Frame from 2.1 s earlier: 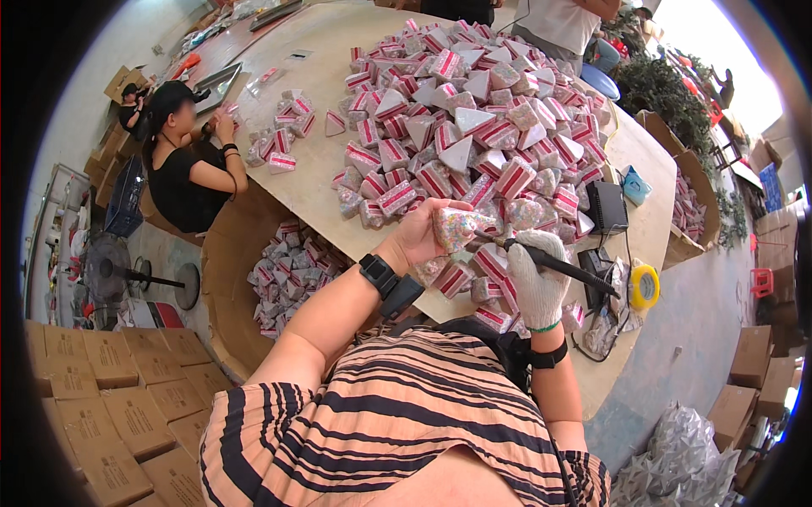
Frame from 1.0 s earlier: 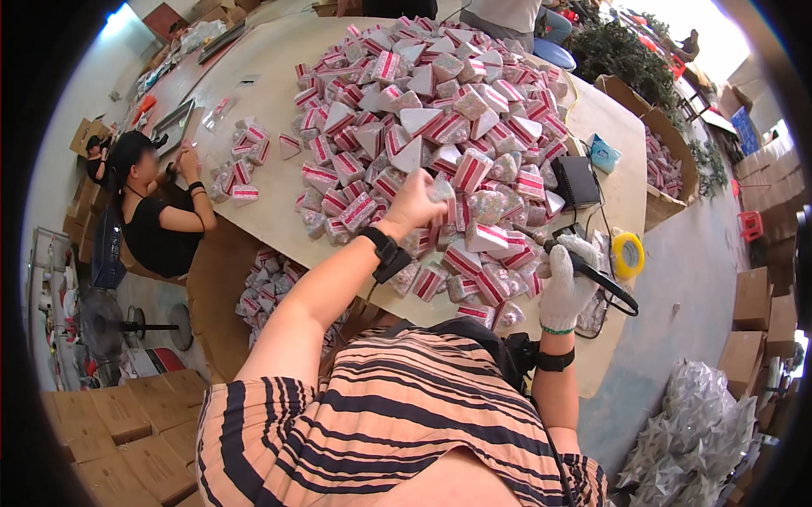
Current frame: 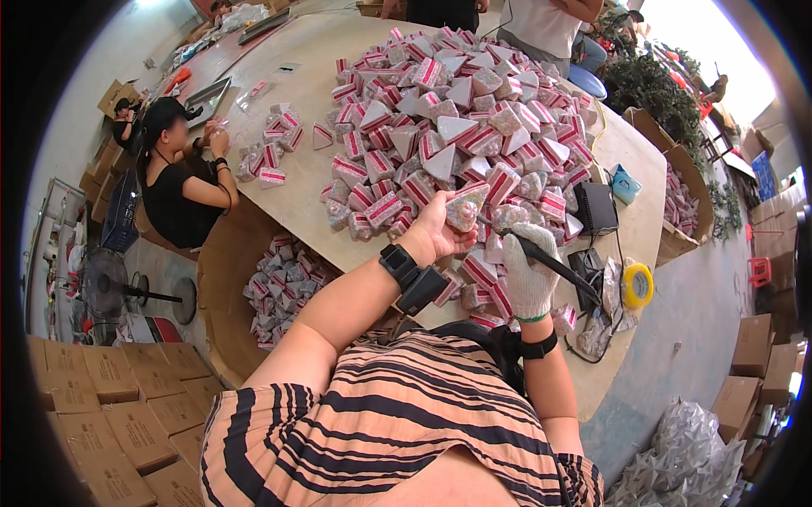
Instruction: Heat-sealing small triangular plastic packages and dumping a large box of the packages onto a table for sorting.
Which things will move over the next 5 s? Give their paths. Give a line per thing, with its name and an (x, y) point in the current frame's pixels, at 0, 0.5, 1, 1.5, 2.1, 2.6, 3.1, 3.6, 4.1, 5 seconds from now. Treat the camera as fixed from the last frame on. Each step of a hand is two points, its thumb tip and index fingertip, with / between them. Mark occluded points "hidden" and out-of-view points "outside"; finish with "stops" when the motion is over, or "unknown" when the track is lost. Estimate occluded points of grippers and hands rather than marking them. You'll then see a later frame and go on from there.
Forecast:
black heat-sealing tool: (543, 257) (543, 257) (543, 257) (540, 256) (575, 254) (559, 262) (558, 271) (554, 270) (557, 273) (548, 267)
pink-striped triangular package: (466, 207) (470, 209) (471, 211) (469, 214) (283, 240) hidden hidden hidden hidden hidden
pink-striped triangular package: hidden hidden hidden hidden (431, 243) (441, 237) (469, 205) (471, 219) (476, 223) (473, 217)
left hand: (453, 190)/(473, 214) (457, 193)/(477, 217) (457, 193)/(477, 217) (457, 197)/(476, 219) (281, 219)/(287, 217) (429, 260)/(441, 236) (456, 204)/(463, 202) (462, 214)/(468, 212) (464, 218)/(469, 214) (467, 221)/(464, 207)

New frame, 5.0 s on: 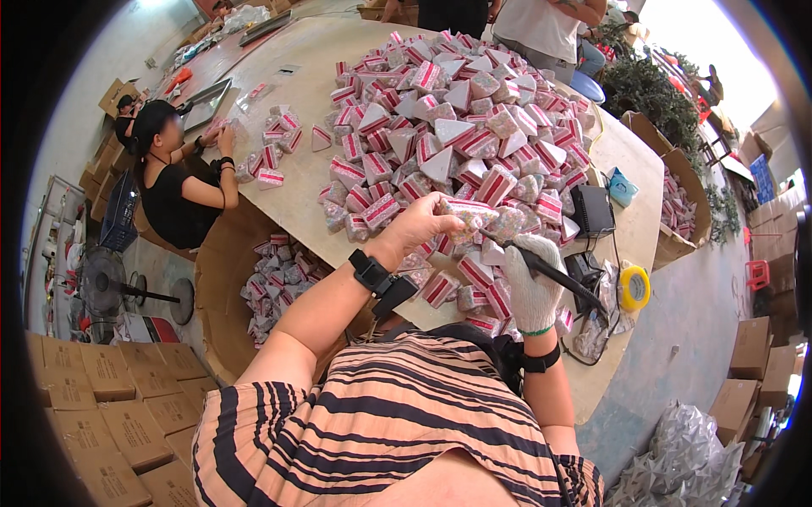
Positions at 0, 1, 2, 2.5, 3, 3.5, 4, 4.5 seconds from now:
black heat-sealing tool: (543, 267) (545, 268) (527, 276) (528, 277) (529, 278) (529, 280) (522, 276) (552, 276)
pink-striped triangular package: (417, 278) (419, 279) (439, 239) (445, 241) (448, 243) (449, 243) (448, 245) (325, 255)
left hand: (462, 223)/(460, 209) (418, 299)/(406, 267) (437, 255)/(438, 218) (445, 258)/(444, 218) (448, 260)/(447, 220) (448, 260)/(447, 224) (445, 262)/(445, 225) (327, 266)/(321, 233)
right hand: (510, 251)/(519, 241) (512, 255)/(520, 246) (491, 263)/(501, 253) (492, 265)/(502, 255) (494, 268)/(504, 256) (491, 269)/(501, 259) (485, 267)/(493, 256) (517, 264)/(525, 254)

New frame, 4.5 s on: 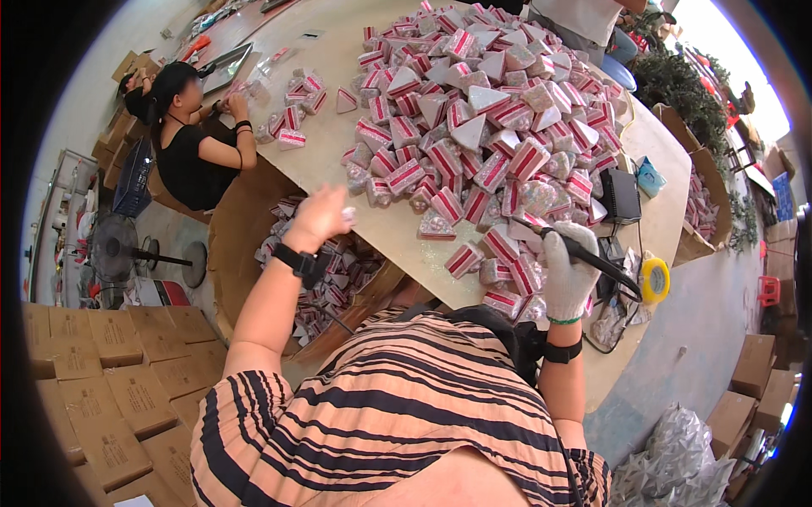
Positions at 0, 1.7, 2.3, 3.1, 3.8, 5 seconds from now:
black heat-sealing tool: (584, 255) (555, 256) (557, 257) (544, 252) (581, 274) (561, 275)
pink-striped triangular package: (435, 226) (479, 212) (483, 214) (456, 216) hidden hidden
pink-striped triangular package: (463, 260) (463, 260) (463, 260) (463, 260) (470, 256) (481, 220)
left hand: (348, 228)/(344, 194) (472, 227)/(475, 190) (475, 229)/(480, 192) (441, 226)/(446, 193) (477, 266)/(469, 240) (475, 217)/(470, 199)
right hand: (549, 239)/(558, 229) (520, 240)/(530, 229) (521, 241)/(530, 231) (508, 238)/(515, 229) (549, 253)/(558, 245) (529, 257)/(538, 247)

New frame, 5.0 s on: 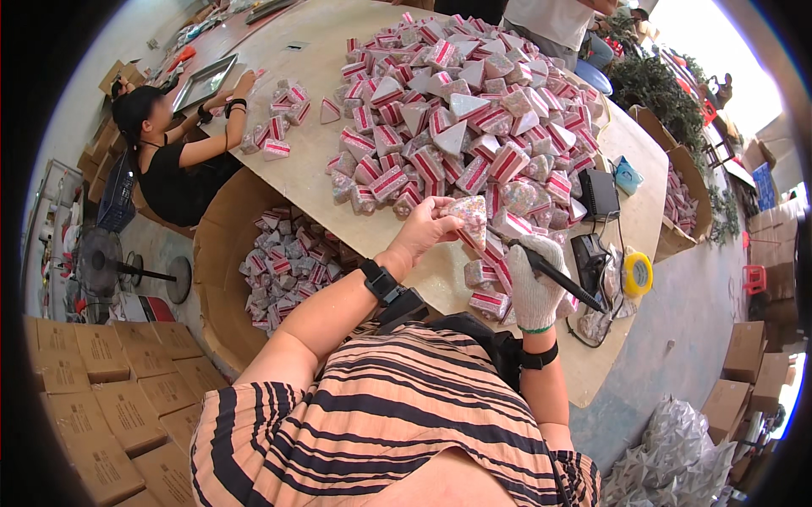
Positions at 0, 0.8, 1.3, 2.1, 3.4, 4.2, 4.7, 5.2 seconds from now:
black heat-sealing tool: (547, 267) (544, 266) (538, 263) (552, 252) (537, 252) (530, 251) (522, 241) (533, 234)
pink-striped triangular package: hidden hidden hidden (431, 216) (455, 200) (456, 202) (449, 207) hidden
left hand: (460, 219)/(454, 202) (461, 220)/(453, 203) (463, 221)/(449, 202) (428, 223)/(417, 195) (447, 220)/(450, 194) (449, 220)/(452, 198) (438, 218)/(440, 198) (366, 214)/(361, 194)
right hand: (514, 252)/(523, 242) (511, 250)/(520, 241) (507, 246)/(515, 238) (522, 239)/(529, 230) (502, 236)/(511, 226) (497, 238)/(504, 228) (488, 234)/(493, 225) (500, 226)/(504, 219)

